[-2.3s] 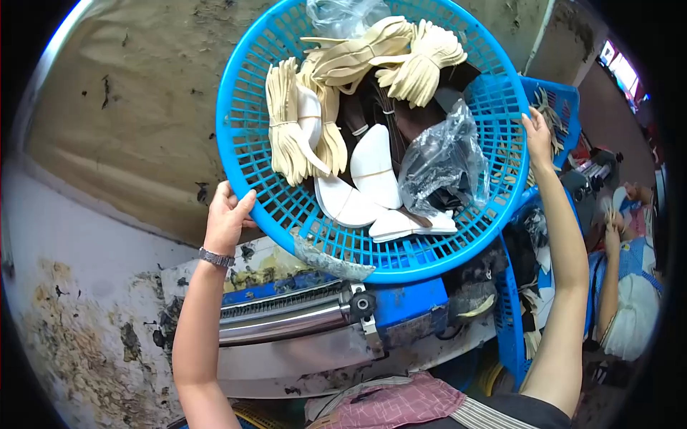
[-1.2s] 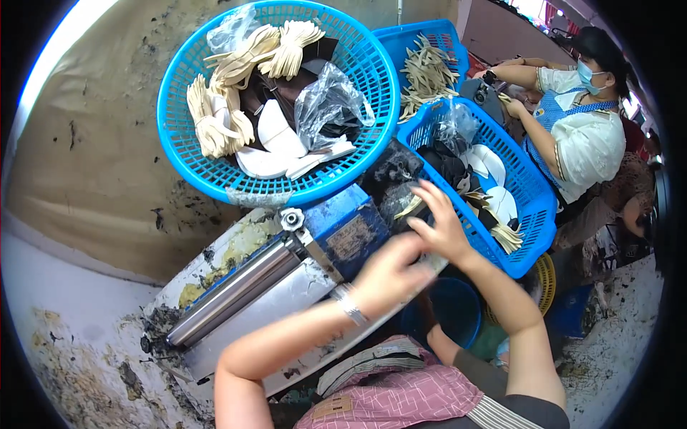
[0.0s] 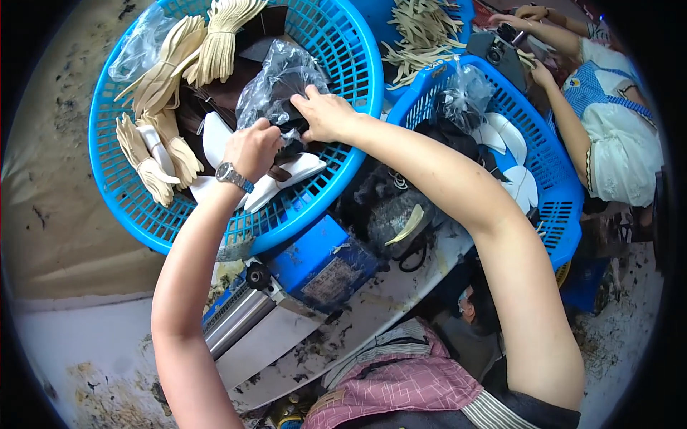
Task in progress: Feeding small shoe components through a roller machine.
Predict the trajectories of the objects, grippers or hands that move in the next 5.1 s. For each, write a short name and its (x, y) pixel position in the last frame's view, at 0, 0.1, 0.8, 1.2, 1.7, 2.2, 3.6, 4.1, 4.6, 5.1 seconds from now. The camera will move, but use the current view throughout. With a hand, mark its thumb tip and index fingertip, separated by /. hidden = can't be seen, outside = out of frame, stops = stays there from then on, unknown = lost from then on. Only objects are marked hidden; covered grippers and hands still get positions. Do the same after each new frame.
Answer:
clear plastic bag of black pieces: (279, 88) (279, 87) (281, 89) (287, 114) (279, 122) (285, 91) (308, 117) stops
bundle of cream strips: (222, 38) (222, 38) (222, 38) (222, 38) (222, 38) (222, 38) (292, 23) (303, 23) (283, 45) (283, 45)
stack of brown leather pieces: (268, 24) (268, 24) hidden hidden hidden hidden hidden hidden (253, 17) (241, 27)
left hand: (279, 141)/(271, 142) (281, 135)/(271, 138) (263, 107)/(259, 118) (280, 117)/(257, 99) (202, 67)/(210, 73) (251, 109)/(252, 104) (246, 96)/(229, 84) (254, 120)/(238, 99) (204, 160)/(201, 149) (191, 179)/(193, 165)
right hand: (307, 137)/(300, 103) (306, 134)/(297, 100) (275, 136)/(277, 128) (269, 96)/(266, 94) (241, 79)/(244, 81) (273, 11)/(263, 6) (321, 20)/(305, 20) (321, 31)/(319, 28) (268, 12)/(268, 8) (247, 25)/(226, 4)

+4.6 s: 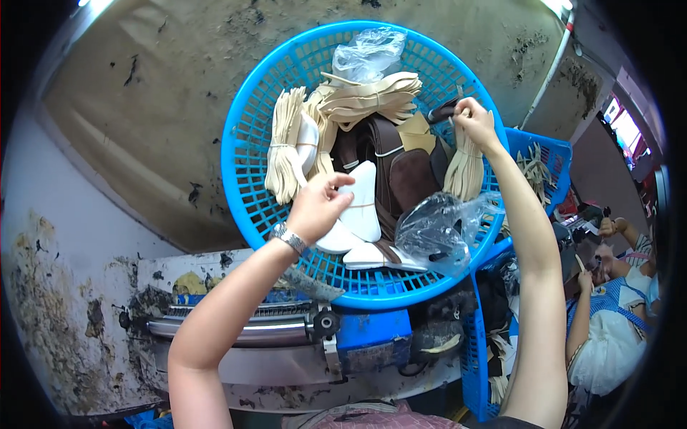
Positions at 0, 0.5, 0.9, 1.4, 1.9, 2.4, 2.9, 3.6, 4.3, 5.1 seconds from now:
stack of brown leather pieces: (444, 112) (441, 117) (447, 97) (334, 384) (298, 428) (284, 418) (291, 417) (269, 389) (258, 370) (262, 368)
left hand: (350, 197)/(351, 185) (355, 216)/(357, 203) (288, 263)/(298, 249) (340, 399)/(341, 370) outside/(302, 421) (283, 425)/(286, 415) (280, 418)/(287, 413) (256, 385)/(259, 377) (244, 364)/(241, 357) (247, 359)/(248, 356)
right hand: (455, 117)/(457, 113) (443, 119)/(443, 88) (461, 98)/(463, 89) (350, 387)/(357, 374) (323, 425)/(322, 427) (307, 413)/(317, 397) (314, 413)/(315, 408) (279, 380)/(281, 366) (245, 311)/(255, 307) (233, 278)/(238, 273)

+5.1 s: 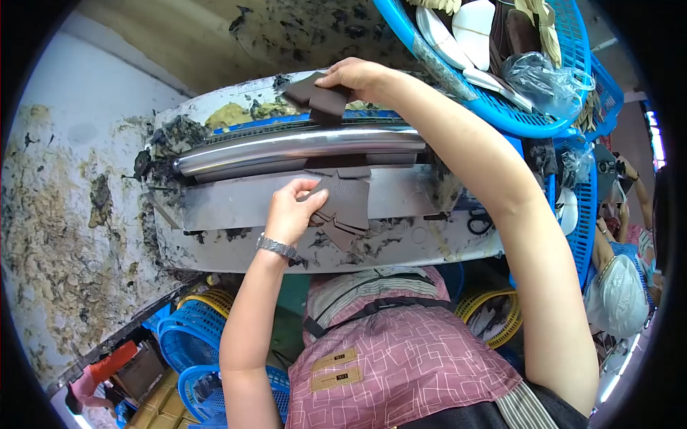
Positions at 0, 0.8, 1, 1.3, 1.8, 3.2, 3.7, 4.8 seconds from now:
stack of brown leather pieces: (341, 204) (340, 198) (325, 115) (301, 89) (308, 114) (398, 243) (490, 68) (490, 64)
left hand: (323, 190)/(320, 188) (317, 183)/(313, 182) (313, 198)/(304, 186) (306, 182)/(294, 175) (307, 204)/(310, 203) (400, 262)/(391, 249) (456, 48)/(443, 21) (448, 198)/(449, 196)
right hand: (311, 85)/(313, 84) (302, 76)/(304, 66) (308, 107)/(313, 112) (296, 74)/(292, 74) (307, 94)/(315, 79) (425, 303)/(420, 260) (517, 54)/(518, 40) (487, 227)/(483, 211)

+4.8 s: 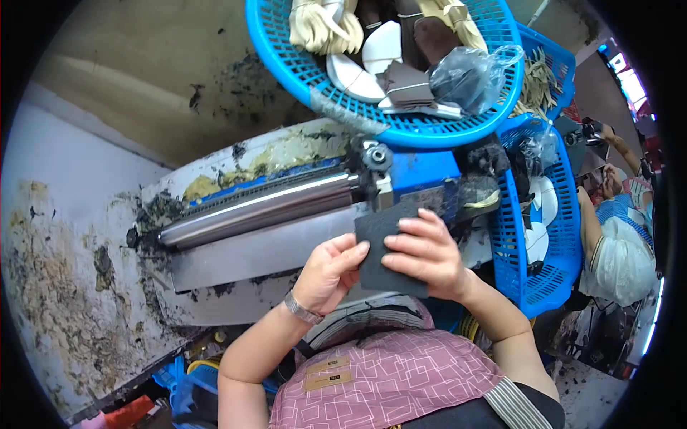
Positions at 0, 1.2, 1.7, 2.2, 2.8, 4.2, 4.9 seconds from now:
stack of black pieces: (391, 250) (336, 275) (332, 263) (323, 264) (321, 319) (370, 290) (375, 309)
left hand: (364, 233)/(372, 230) (346, 290)/(344, 283) (346, 283)/(340, 275) (334, 292)/(326, 286) (322, 333)/(326, 332) (332, 314)/(335, 315) (367, 321)/(370, 321)
right hand: (415, 249)/(403, 237) (357, 290)/(350, 269) (359, 277)/(350, 262) (350, 284)/(344, 278) (339, 339)/(338, 330) (402, 285)/(407, 284) (396, 305)/(395, 296)

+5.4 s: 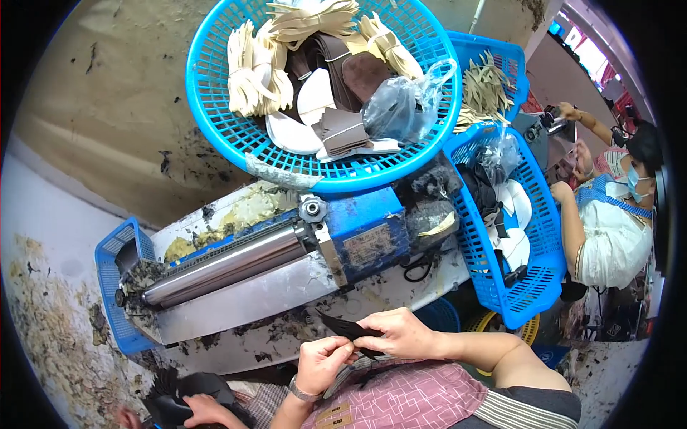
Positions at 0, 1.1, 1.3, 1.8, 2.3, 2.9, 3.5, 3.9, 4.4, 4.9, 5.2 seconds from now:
stack of black pieces: (352, 330) (349, 312) (352, 332) (351, 318) (360, 328) (381, 379) (357, 368) (354, 349) (384, 344) (426, 315) (437, 303)
left hand: (350, 346)/(354, 347) (333, 317)/(319, 297) (338, 329)/(325, 307) (337, 321)/(329, 305) (349, 332)/(342, 310) (371, 384)/(373, 373) (344, 374)/(344, 363) (342, 356)/(342, 346) (373, 347)/(375, 335) (415, 316)/(418, 305) (426, 305)/(428, 293)
right hand: (363, 340)/(357, 328) (358, 315)/(345, 296) (354, 324)/(338, 309) (354, 308)/(344, 294) (372, 323)/(361, 311) (375, 322)/(375, 315) (349, 325)/(348, 320) (441, 267)/(446, 264) (454, 272)/(453, 272) (443, 254)/(443, 248) (441, 257)/(439, 250)

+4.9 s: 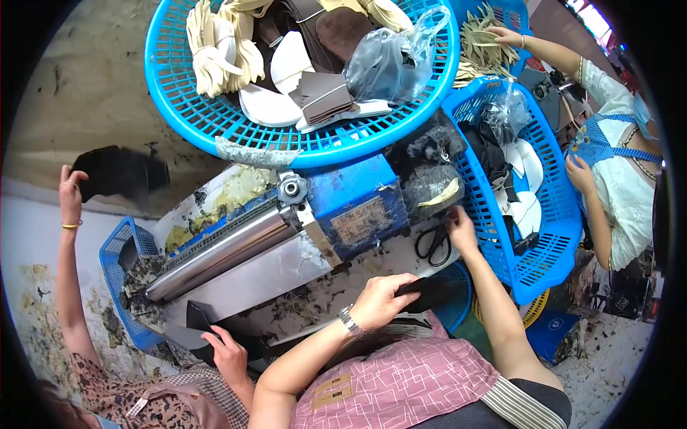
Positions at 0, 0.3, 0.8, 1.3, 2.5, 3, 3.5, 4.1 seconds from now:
bundle of cream strips: (249, 5) (249, 5) hidden hidden outside outside outside outside
bundle of cream strips: (206, 49) (206, 49) (206, 49) (206, 49) (209, 48) (158, 63) (145, 120) (198, 218)
stack of black pieces: (429, 292) (441, 278) (428, 280) (449, 265) (310, 89) stops
left hand: (416, 295)/(419, 283) (429, 282)/(431, 268) (423, 269)/(426, 264) (442, 262)/(436, 241) (218, 57)/(180, 45) (143, 76)/(156, 62) (97, 130)/(149, 82) (172, 241)/(215, 197)
right hand: (449, 220)/(449, 213) (446, 223)/(444, 216) (469, 210)/(470, 199) (447, 238)/(433, 229) outside outside outside (217, 19)/(219, 20)

